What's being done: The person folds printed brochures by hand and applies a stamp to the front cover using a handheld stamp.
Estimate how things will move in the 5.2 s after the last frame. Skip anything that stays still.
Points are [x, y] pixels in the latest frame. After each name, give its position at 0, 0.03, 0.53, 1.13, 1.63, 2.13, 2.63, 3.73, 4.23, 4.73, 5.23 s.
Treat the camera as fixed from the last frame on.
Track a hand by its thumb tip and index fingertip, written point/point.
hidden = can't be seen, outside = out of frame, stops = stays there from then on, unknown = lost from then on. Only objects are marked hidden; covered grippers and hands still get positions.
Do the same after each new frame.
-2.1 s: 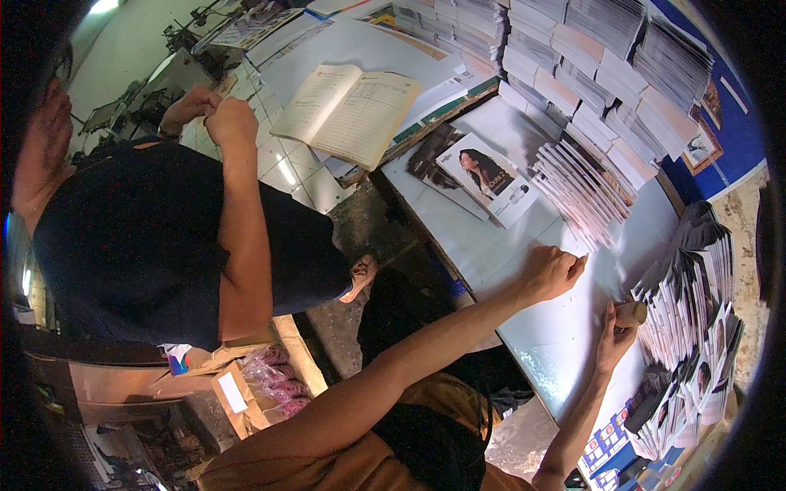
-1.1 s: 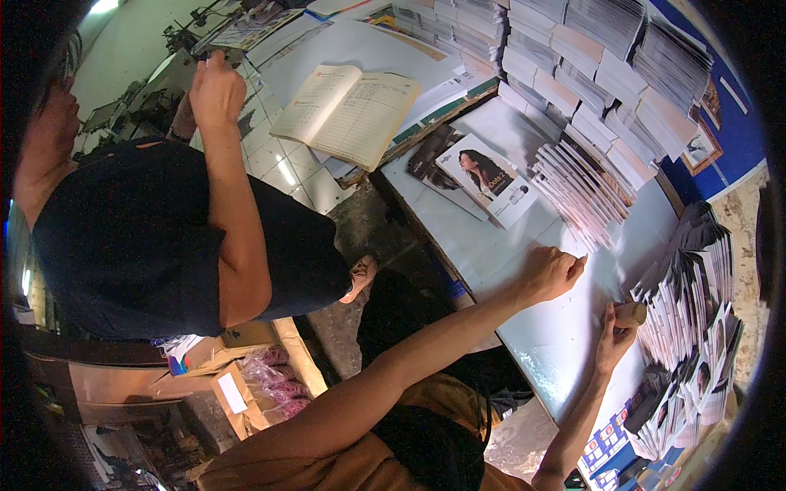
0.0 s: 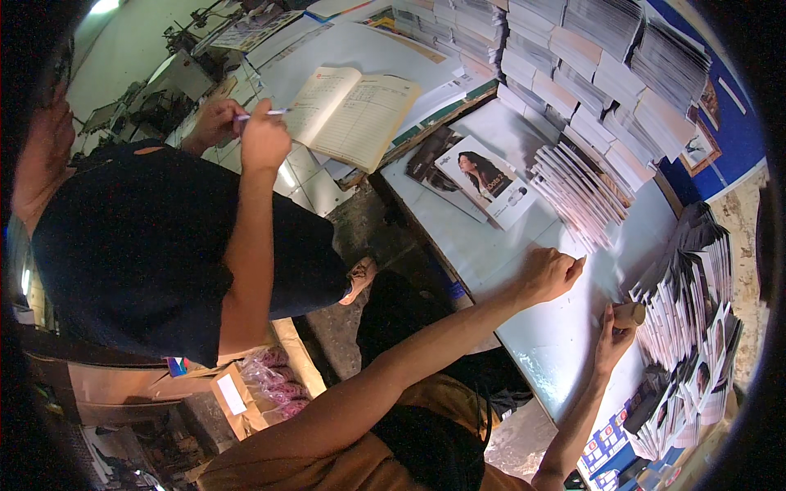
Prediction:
brochure with woman on cover: [485, 180] [485, 180] [485, 180] [485, 180] [485, 180] [485, 180] [479, 170] [493, 161] [486, 102] [503, 75] outside
left hand: [582, 258]/[564, 272] [582, 258]/[564, 272] [585, 256]/[564, 271] [584, 255]/[564, 268] [585, 257]/[562, 267] [518, 219]/[513, 172] [466, 168]/[439, 128] [483, 159]/[486, 146] [469, 93]/[467, 87] [474, 65]/[473, 58] [394, 1]/outside
right hand: [608, 306]/[616, 302] [608, 306]/[616, 303] [609, 305]/[615, 305] [607, 304]/[625, 296] [619, 309]/[655, 303] [646, 375]/[680, 352] [641, 365]/[674, 342] [639, 358]/[669, 336] [638, 332]/[661, 321] [645, 331]/[665, 325] [643, 330]/[665, 326]

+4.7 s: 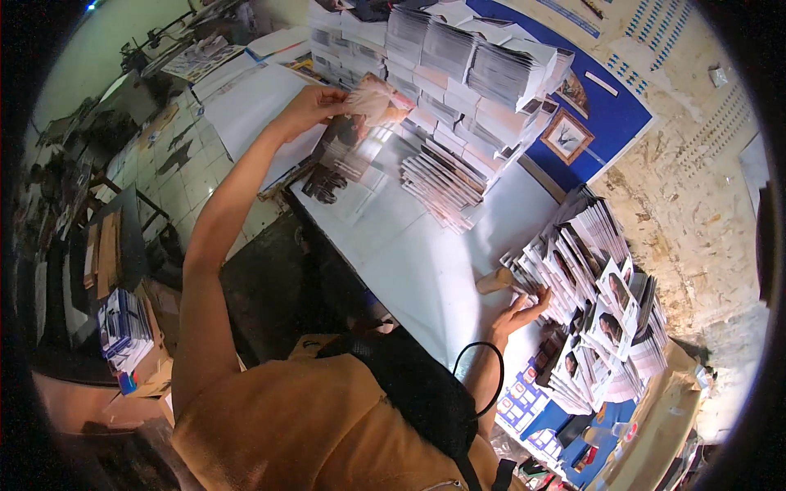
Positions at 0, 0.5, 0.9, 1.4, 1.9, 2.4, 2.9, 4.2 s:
brochure with woman on cover: [372, 108] [294, 50] [289, 59] [341, 51] [322, 84] [441, 84] hidden hidden
left hand: [347, 104]/[350, 98] [278, 84]/[287, 82] [252, 69]/[253, 58] [311, 76]/[297, 61] [300, 110]/[322, 105] [410, 110]/[421, 100] [689, 243]/[722, 274] [286, 318]/[282, 320]
right hand: [525, 291]/[550, 285] [524, 291]/[550, 286] [525, 290]/[549, 287] [527, 290]/[552, 288] [529, 291]/[554, 287] [517, 287]/[545, 286] [512, 283]/[526, 278] [519, 293]/[529, 281]

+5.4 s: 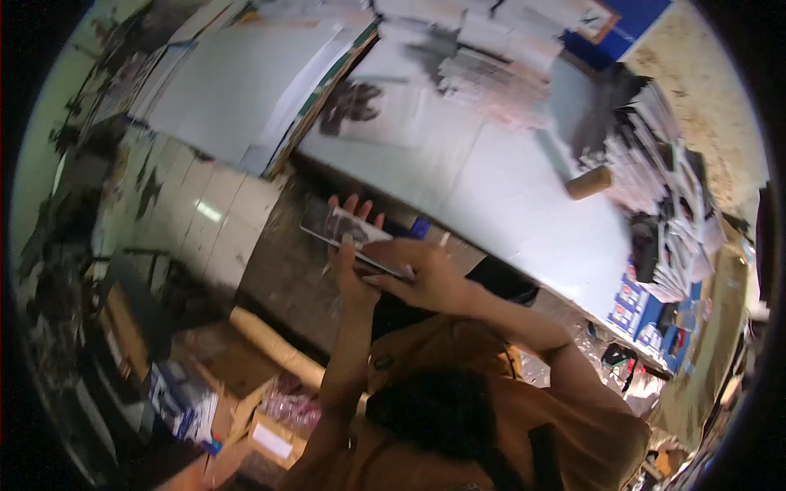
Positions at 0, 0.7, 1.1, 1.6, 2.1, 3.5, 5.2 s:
brochure with woman on cover: [354, 239] [431, 181] [504, 230] [517, 191] [505, 188] [492, 184] [491, 184]
left hand: [344, 239]/[335, 196] [408, 213]/[406, 162] [479, 296]/[511, 234] [528, 219]/[530, 179] [487, 179]/[484, 141] [472, 178]/[471, 150] [470, 179]/[472, 159]
right hand: [379, 278]/[367, 252] [496, 200]/[480, 200] [541, 212]/[539, 202] [578, 203]/[559, 197] [523, 207]/[542, 176] [487, 206]/[499, 174] unknown

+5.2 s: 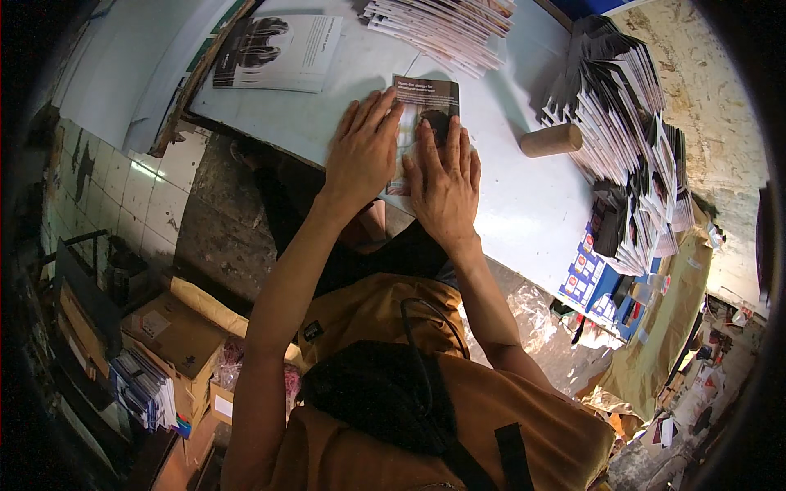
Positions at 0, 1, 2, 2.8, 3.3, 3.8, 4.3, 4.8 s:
brown cylindrical stamp: [550, 141] [550, 141] [524, 128] [453, 165] [523, 138] [521, 157] [310, 310] [317, 313]
brochure with woman on cover: [421, 133] [420, 132] [423, 135] [421, 138] [410, 145] [243, 118] [273, 328] [271, 350]
left hand: [395, 128]/[398, 102] [404, 156]/[400, 102] [390, 175]/[398, 107] [387, 174]/[398, 106] [400, 163]/[435, 126] [198, 181]/[194, 154] [285, 338]/[268, 324] [240, 372]/[228, 362]

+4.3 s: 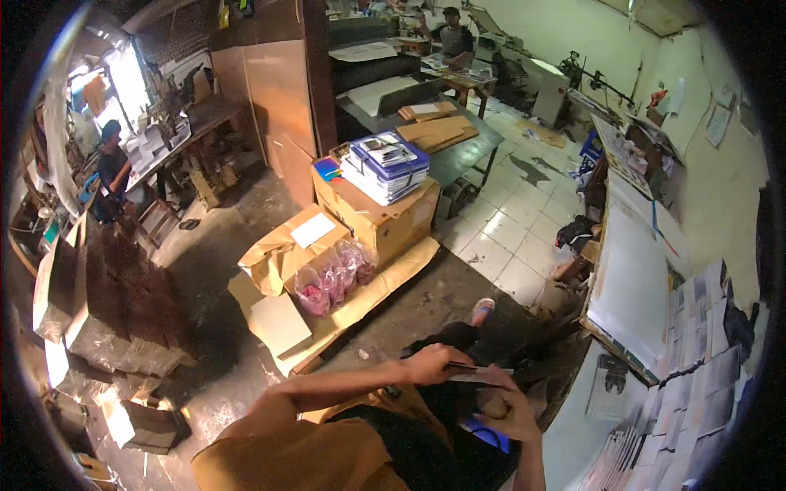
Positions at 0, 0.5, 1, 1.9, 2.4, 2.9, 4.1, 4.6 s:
brown cylindrical stamp: [493, 404] [473, 402] [495, 411] [525, 392] [565, 406] hidden outside outside
brochure with woman on cover: [479, 372] [455, 360] [474, 379] [554, 359] [586, 305] hidden hidden hidden
left hand: [456, 371]/[471, 364] [441, 322]/[454, 318] [416, 119]/[431, 84] [542, 302]/[548, 332] [561, 293]/[572, 287] unknown
right hand: [484, 414]/[488, 389] [466, 411]/[473, 385] [483, 414]/[494, 401] [531, 400]/[544, 386] [552, 410]/[584, 409] [560, 392]/[577, 396] unknown

